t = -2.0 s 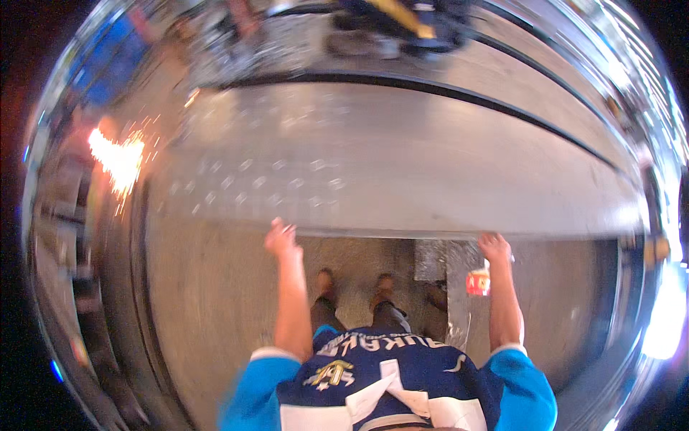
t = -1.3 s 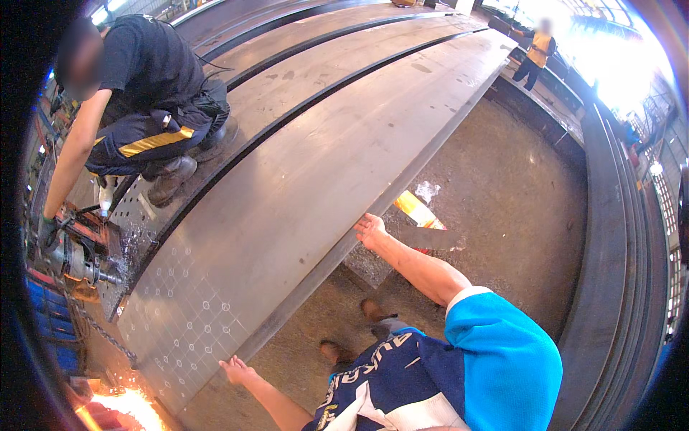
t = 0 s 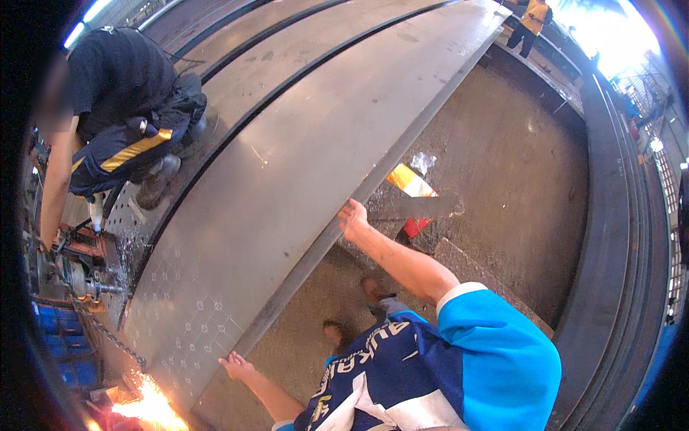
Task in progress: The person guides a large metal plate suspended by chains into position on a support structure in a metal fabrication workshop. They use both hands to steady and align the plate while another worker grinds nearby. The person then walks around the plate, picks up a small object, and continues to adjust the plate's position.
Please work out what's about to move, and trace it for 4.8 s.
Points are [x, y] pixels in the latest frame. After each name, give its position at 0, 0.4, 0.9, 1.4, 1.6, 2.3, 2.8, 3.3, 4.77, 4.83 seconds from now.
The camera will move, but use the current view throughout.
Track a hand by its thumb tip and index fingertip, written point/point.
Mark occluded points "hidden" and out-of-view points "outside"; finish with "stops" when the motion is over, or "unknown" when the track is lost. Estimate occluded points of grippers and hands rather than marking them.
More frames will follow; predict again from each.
long steel beam with chalk markings: [296, 172] [302, 165] [270, 182] stops
left hand: [218, 360]/[229, 355] [219, 359]/[228, 356] [280, 337]/[281, 337] [327, 312]/[345, 305] [321, 345]/[318, 343] [352, 352]/[346, 351] [408, 327]/[400, 325] [381, 357]/[384, 361] [414, 339]/[407, 335] [413, 336]/[406, 333]
right hand: [352, 199]/[345, 200] [349, 200]/[340, 200] [384, 243]/[375, 242] [368, 319]/[357, 302] [411, 274]/[409, 276] [450, 324]/[446, 329] [479, 272]/[471, 276] [468, 324]/[465, 321] [533, 319]/[522, 318] [532, 314]/[522, 313]

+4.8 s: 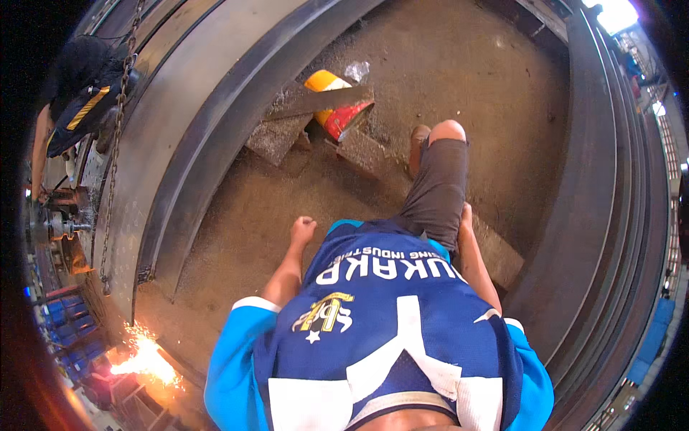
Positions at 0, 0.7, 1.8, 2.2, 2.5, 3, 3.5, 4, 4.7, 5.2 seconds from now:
left hand: [315, 223]/[311, 220] [306, 252]/[294, 257] [496, 242]/[495, 245] [539, 186]/[537, 187] [508, 119]/[511, 119] [639, 129]/[640, 131] [490, 139]/[493, 153] [485, 141]/[490, 154] [466, 146]/[467, 161] [455, 179]/[452, 181]
right hand: [459, 201]/[447, 199] [440, 120]/[439, 123] [429, 171]/[428, 171] [442, 203]/[438, 203] [401, 183]/[399, 175] [416, 133]/[418, 136] [327, 59]/[326, 74] [322, 49]/[324, 60] [351, 43]/[355, 51] [413, 78]/[411, 84]

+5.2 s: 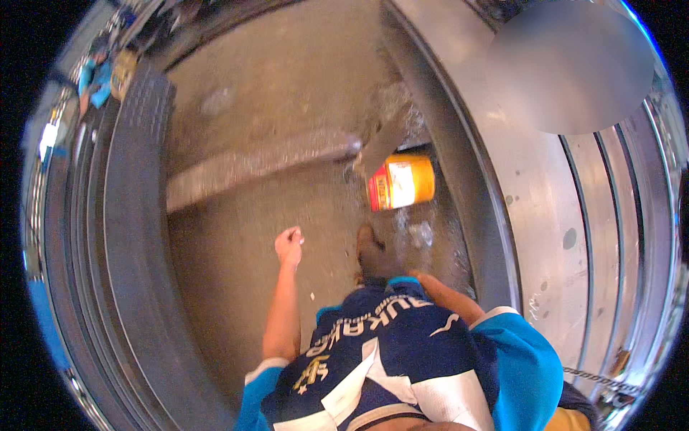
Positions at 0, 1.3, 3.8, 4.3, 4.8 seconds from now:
left hand: [297, 232]/[298, 232] [324, 359]/[331, 355] unknown
right hand: [409, 283]/[405, 281] [262, 381]/[265, 378] [390, 390]/[382, 389] [419, 286]/[412, 288] [386, 362]/[381, 360]

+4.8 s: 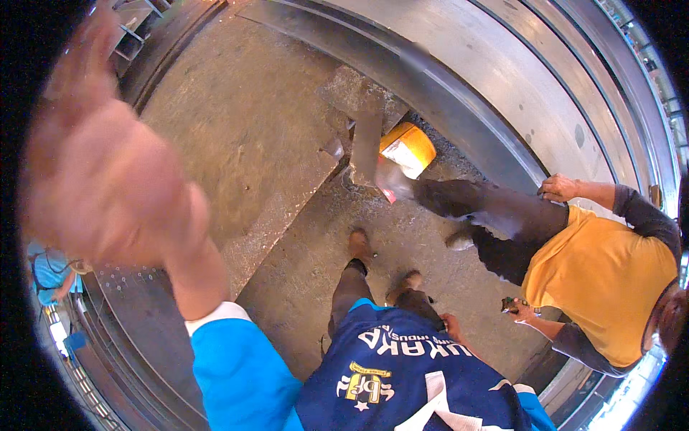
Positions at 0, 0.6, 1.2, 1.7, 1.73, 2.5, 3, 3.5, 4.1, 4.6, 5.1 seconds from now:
right hand: [441, 317]/[436, 316] [429, 313]/[420, 316] [411, 390]/[417, 394] [498, 386]/[496, 379] [488, 389]/[486, 385] [566, 401]/[567, 397] [594, 406]/[594, 402] [552, 411]/[549, 410] [581, 395]/[578, 393] outside [568, 380]/[566, 379]

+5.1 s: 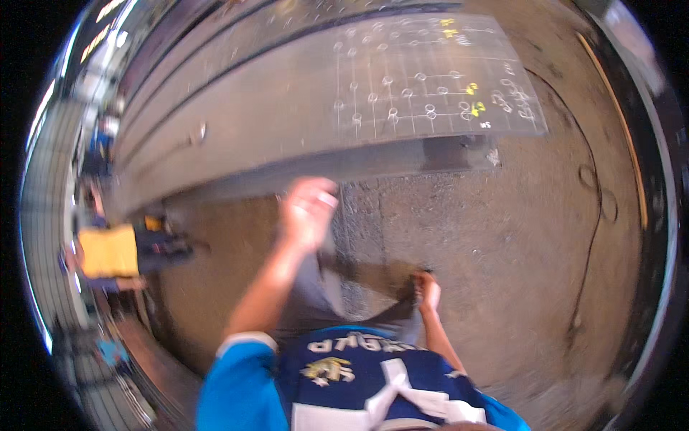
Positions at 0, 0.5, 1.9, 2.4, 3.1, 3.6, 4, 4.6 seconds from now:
pair of gray work gloves with green cuffs: outside outside outside outside outside outside outside [90, 152]
left hand: [329, 200]/[328, 190] [120, 187]/[124, 179] outside outside outside outside outside [76, 131]/[76, 143]
right hand: [426, 283]/[418, 283] [177, 40]/[174, 44] outside [195, 28]/[190, 43] [96, 111]/[95, 120] outside [122, 11]/[129, 10] [84, 123]/[92, 134]

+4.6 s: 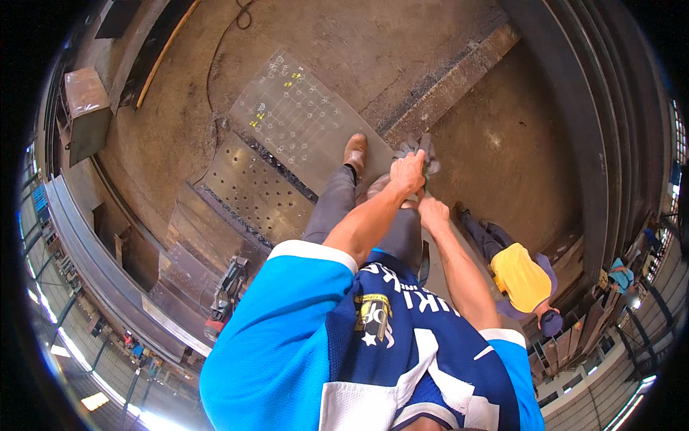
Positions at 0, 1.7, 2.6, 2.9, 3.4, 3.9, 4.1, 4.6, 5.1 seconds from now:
pair of gray work gloves with green cuffs: [418, 157] [446, 47] outside outside outside outside hidden hidden hidden
left hand: [418, 177]/[418, 162] [455, 53]/[449, 48] outside outside outside outside unknown
right hand: [423, 210]/[423, 199] [456, 55]/[452, 57] outside outside outside outside unknown

